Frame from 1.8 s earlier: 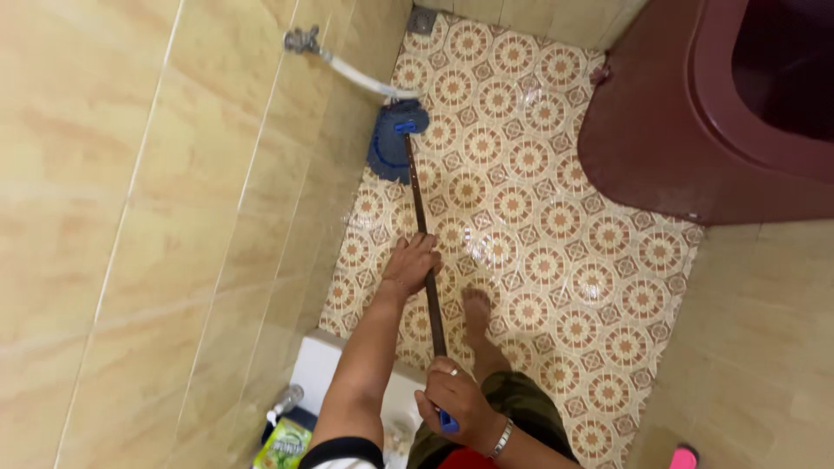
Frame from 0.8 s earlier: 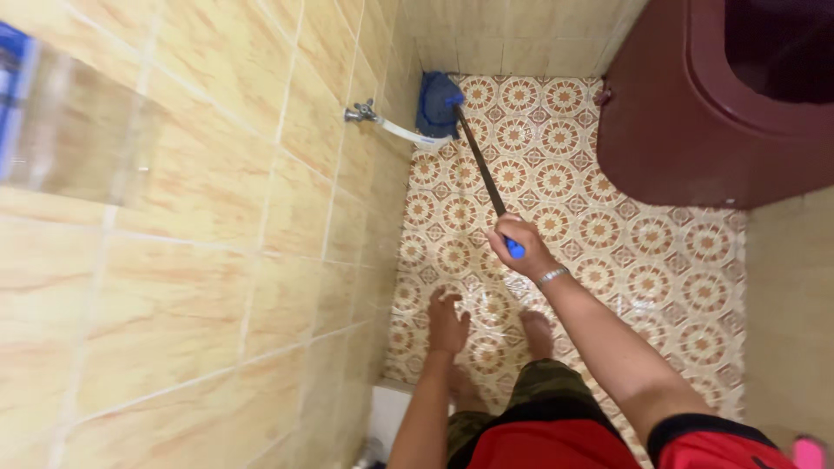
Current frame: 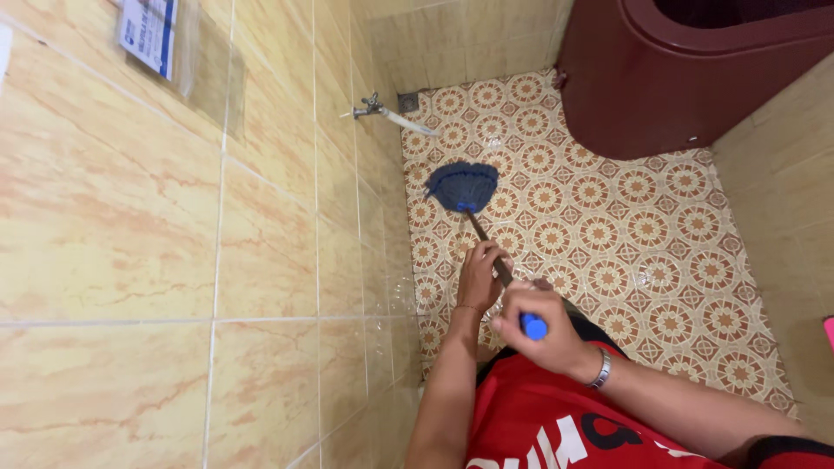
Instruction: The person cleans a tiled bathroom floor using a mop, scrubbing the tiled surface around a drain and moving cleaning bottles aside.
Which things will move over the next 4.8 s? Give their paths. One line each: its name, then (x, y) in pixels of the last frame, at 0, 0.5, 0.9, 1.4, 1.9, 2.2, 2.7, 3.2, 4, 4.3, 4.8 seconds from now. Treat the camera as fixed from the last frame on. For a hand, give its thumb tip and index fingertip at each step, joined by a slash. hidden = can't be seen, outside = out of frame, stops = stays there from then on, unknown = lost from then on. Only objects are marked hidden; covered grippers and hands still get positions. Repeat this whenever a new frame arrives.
blue mop with dark handle: (481, 234) (483, 205) (493, 170) (454, 133) (436, 101) (450, 112) (491, 159) (545, 176) (579, 175) (553, 140) (492, 116)
left hand: (510, 267)/(506, 255) (503, 246)/(506, 238) (495, 232)/(484, 202) (456, 234)/(444, 216) (452, 252)/(443, 239) (454, 258)/(447, 246) (472, 294)/(465, 279) (522, 271)/(516, 253) (566, 253)/(549, 218) (548, 236)/(522, 213) (504, 256)/(487, 232)
right hand: (492, 324)/(520, 330) (511, 279)/(540, 288) (509, 220)/(527, 234) (462, 188)/(483, 202) (449, 159)/(466, 162) (464, 182)/(484, 184) (504, 233)/(526, 239) (557, 262)/(582, 275) (594, 258)/(613, 269) (563, 200)/(580, 215) (493, 175)/(509, 183)

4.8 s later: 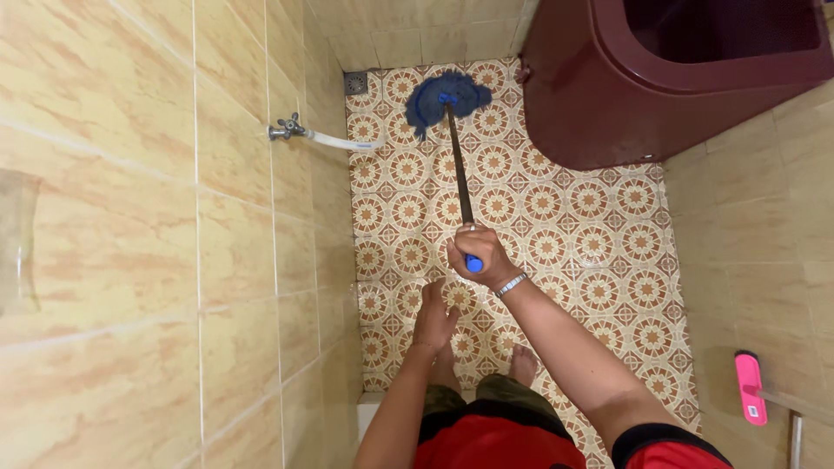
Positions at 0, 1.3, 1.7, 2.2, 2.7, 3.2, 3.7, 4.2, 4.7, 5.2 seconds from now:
blue mop with dark handle: (460, 169) (611, 254) (654, 337) (647, 309) (618, 227) (578, 135) (561, 101) (614, 171) (637, 244) (740, 289)
left hand: (456, 308)/(442, 277) (557, 322)/(549, 290) (581, 342)/(585, 307) (582, 340)/(580, 304) (574, 307)/(574, 273) (527, 253)/(521, 222) (501, 245)/(493, 218) (562, 254)/(560, 218) (631, 294)/(628, 291) (732, 333)/(714, 336)
right hand: (450, 242)/(467, 258) (600, 371)/(621, 383) (639, 455)/outside (631, 410)/(654, 431) (609, 318)/(625, 334) (565, 221)/(578, 236) (552, 186)/(573, 198) (606, 291)/(634, 304) (687, 400)/(719, 419) outside

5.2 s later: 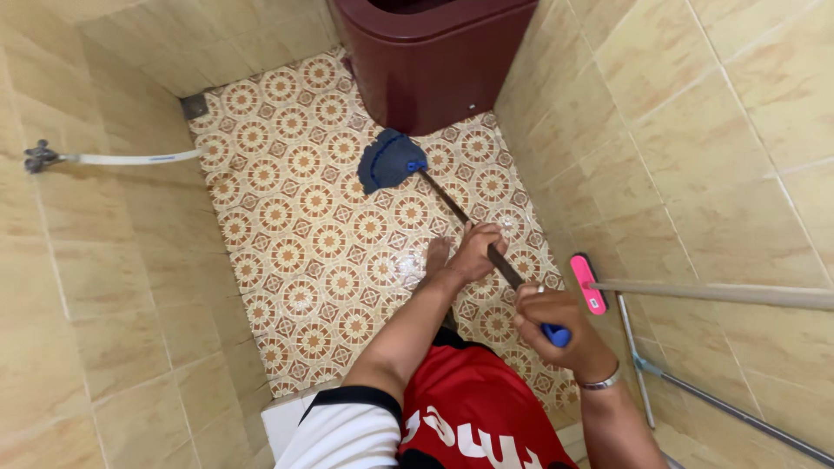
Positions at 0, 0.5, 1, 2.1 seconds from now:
blue mop with dark handle: (457, 211) (528, 138) (547, 46) (532, 98)
left hand: (505, 244)/(496, 252) (570, 179)/(559, 188) (611, 66)/(584, 86) (604, 99)/(598, 98)
right hand: (515, 318)/(538, 331) (582, 211)/(607, 227) (684, 1)/(686, 30) (755, 7)/(747, 47)

